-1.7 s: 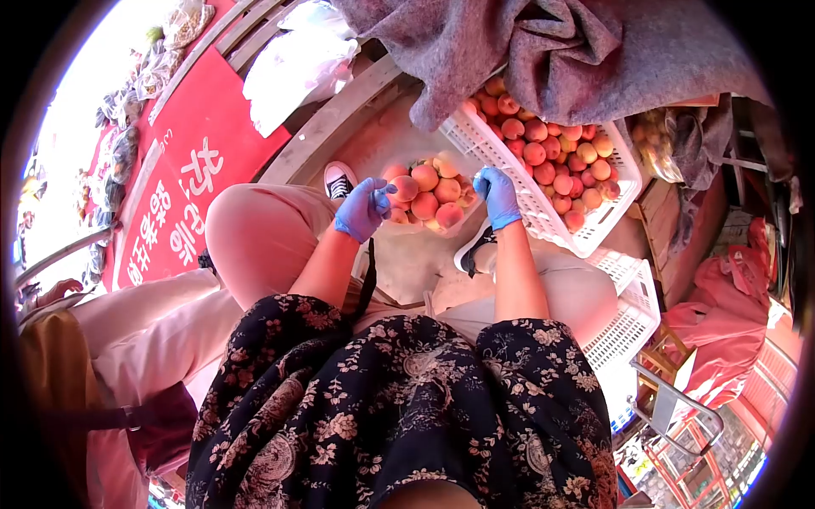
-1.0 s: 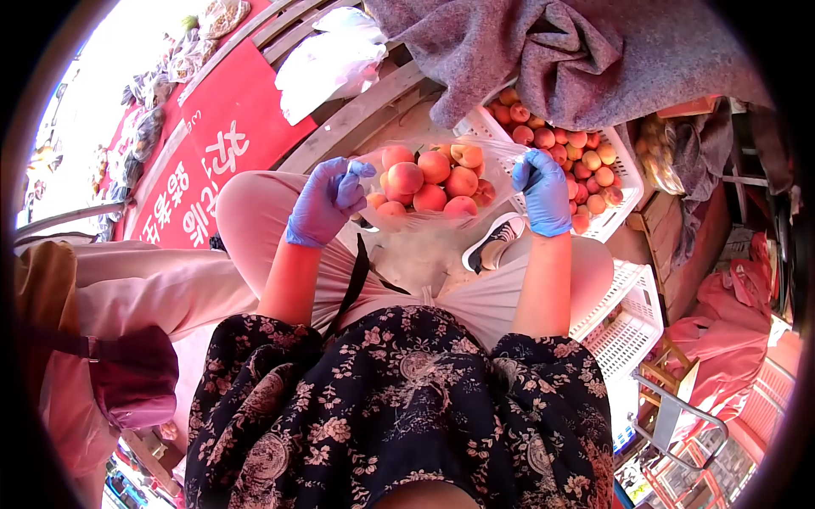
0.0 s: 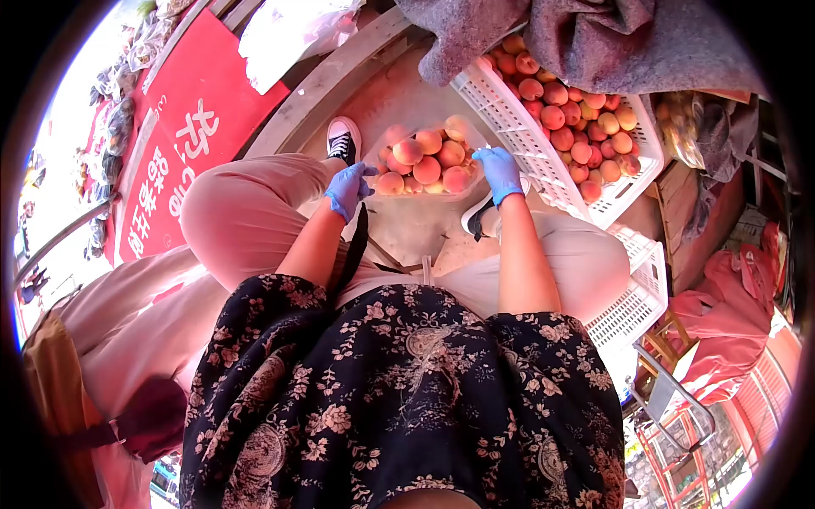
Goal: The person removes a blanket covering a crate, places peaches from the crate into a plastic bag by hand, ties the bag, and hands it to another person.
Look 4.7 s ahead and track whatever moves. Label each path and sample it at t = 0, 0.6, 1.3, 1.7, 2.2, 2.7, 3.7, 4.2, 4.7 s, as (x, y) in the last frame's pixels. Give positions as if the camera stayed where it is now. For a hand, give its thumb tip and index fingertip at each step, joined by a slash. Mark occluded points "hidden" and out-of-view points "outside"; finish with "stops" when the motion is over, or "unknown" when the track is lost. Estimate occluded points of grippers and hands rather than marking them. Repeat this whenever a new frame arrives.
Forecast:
clear plastic bag of peaches: (425, 162) (421, 148) (415, 134) (416, 138) (427, 136) (443, 138) (413, 160) (254, 181) (173, 149)
yellow-orange peach: hidden hidden (376, 168) (427, 155) (452, 158) (556, 124) hidden hidden hidden
left hand: (364, 164)/(376, 173) (356, 162)/(369, 165) (353, 150)/(368, 151) (362, 147)/(374, 149) (385, 133)/(394, 132) (398, 130)/(402, 132) (362, 142)/(366, 142) (181, 181)/(192, 151) (141, 154)/(148, 141)
right hand: (477, 151)/(477, 155) (381, 178)/(376, 175) (379, 170)/(379, 160) (412, 134)/(426, 128) (446, 125)/(441, 121) (548, 127)/(573, 115) (464, 127)/(450, 126) (292, 77)/(275, 84) (160, 105)/(152, 111)

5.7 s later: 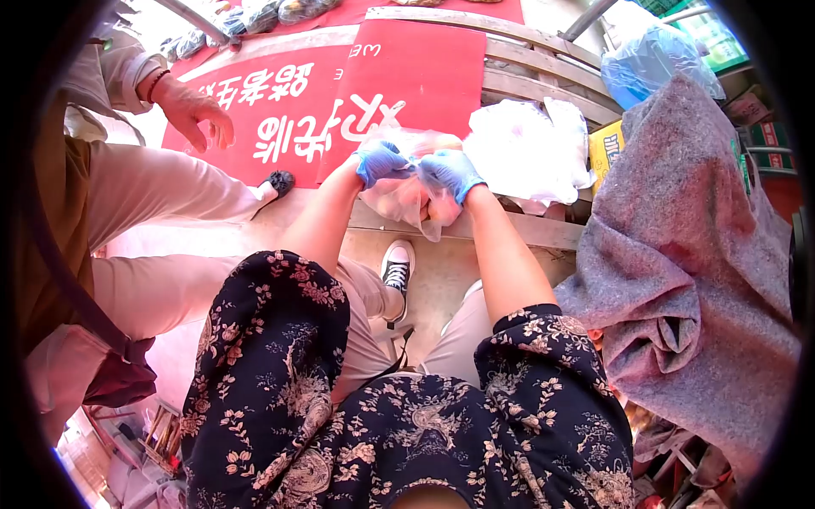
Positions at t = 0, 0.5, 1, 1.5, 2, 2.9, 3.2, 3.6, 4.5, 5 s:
clear plastic bag of peaches: (410, 185) (415, 181) (410, 174) (417, 181) (409, 172) (340, 173) (313, 171) (293, 147) (377, 81) (377, 81)
left hand: (409, 163)/(409, 163) (378, 162)/(380, 165) (410, 180)/(418, 161) (375, 164)/(377, 165) (408, 153)/(414, 163) (295, 127)/(306, 138) (244, 133)/(257, 138) (223, 112)/(242, 110) (520, 220)/(523, 193) (573, 268)/(580, 244)
right hand: (424, 164)/(423, 168) (473, 158)/(476, 163) (419, 172)/(413, 174) (454, 160)/(455, 167) (407, 180)/(409, 182) (366, 217)/(385, 131) (345, 206)/(363, 136) (355, 209)/(369, 156) (519, 176)/(542, 156) (550, 167)/(554, 172)

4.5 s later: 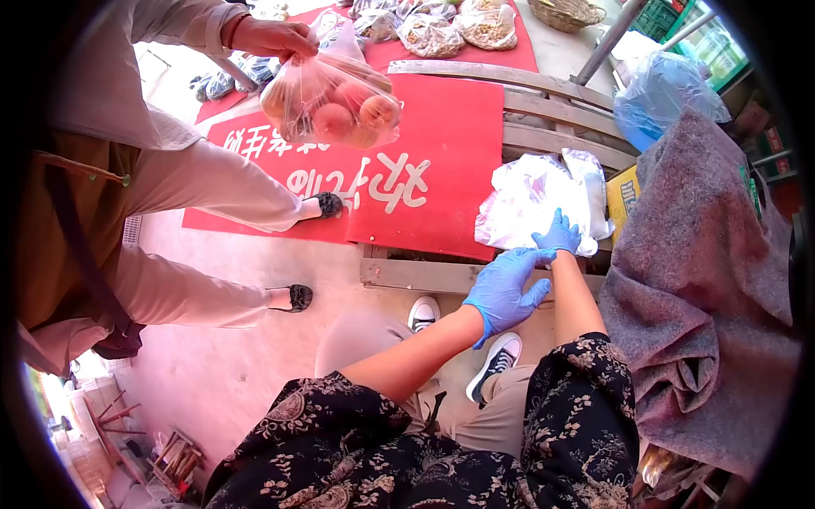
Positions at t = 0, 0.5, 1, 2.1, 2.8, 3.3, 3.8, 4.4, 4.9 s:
bundle of white plastic bags: (541, 201) (544, 207) (589, 197) (555, 206) (572, 226) (562, 242) stops
empty translucent plastic bag: hidden hidden hidden hidden (521, 183) (497, 165) (551, 240) (578, 369) (542, 427)
left hand: (541, 283)/(544, 257) (591, 327)/(598, 303) (571, 318)/(551, 263) (561, 226)/(560, 224) (470, 183)/(473, 180) (440, 179)/(449, 176) (497, 198)/(506, 191) (570, 373)/(597, 321) (551, 414)/(556, 404)
right hand: (540, 234)/(561, 212) (569, 223)/(573, 228) (659, 262)/(658, 248) (594, 256)/(593, 254) (631, 262)/(627, 250) (629, 257)/(618, 244) (593, 277)/(575, 268) (610, 343)/(599, 343) (556, 434)/(546, 427)

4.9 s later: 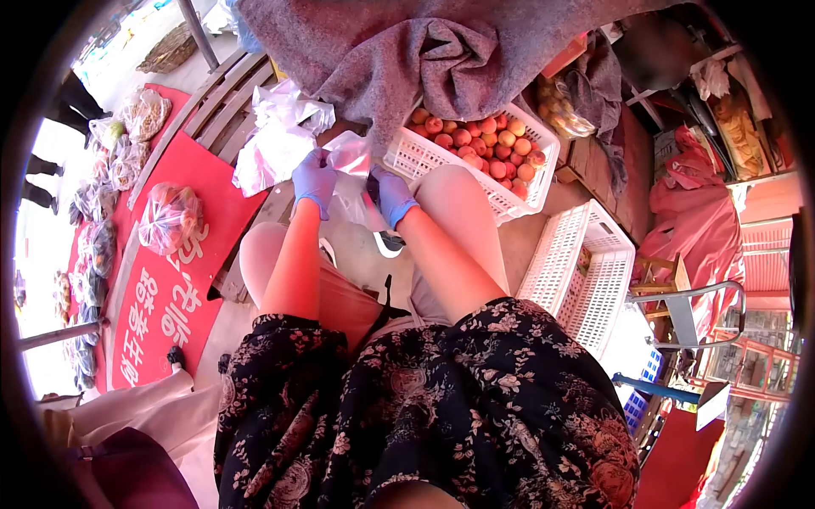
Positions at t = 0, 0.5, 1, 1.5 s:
empty translucent plastic bag: (353, 178) (340, 199) (382, 178) (416, 172)
left hand: (331, 164)/(328, 159) (323, 183)/(326, 176) (366, 178)/(369, 172) (411, 186)/(406, 179)
right hand: (370, 167)/(359, 175) (360, 299)/(363, 297) (367, 203)/(362, 212) (408, 177)/(404, 179)

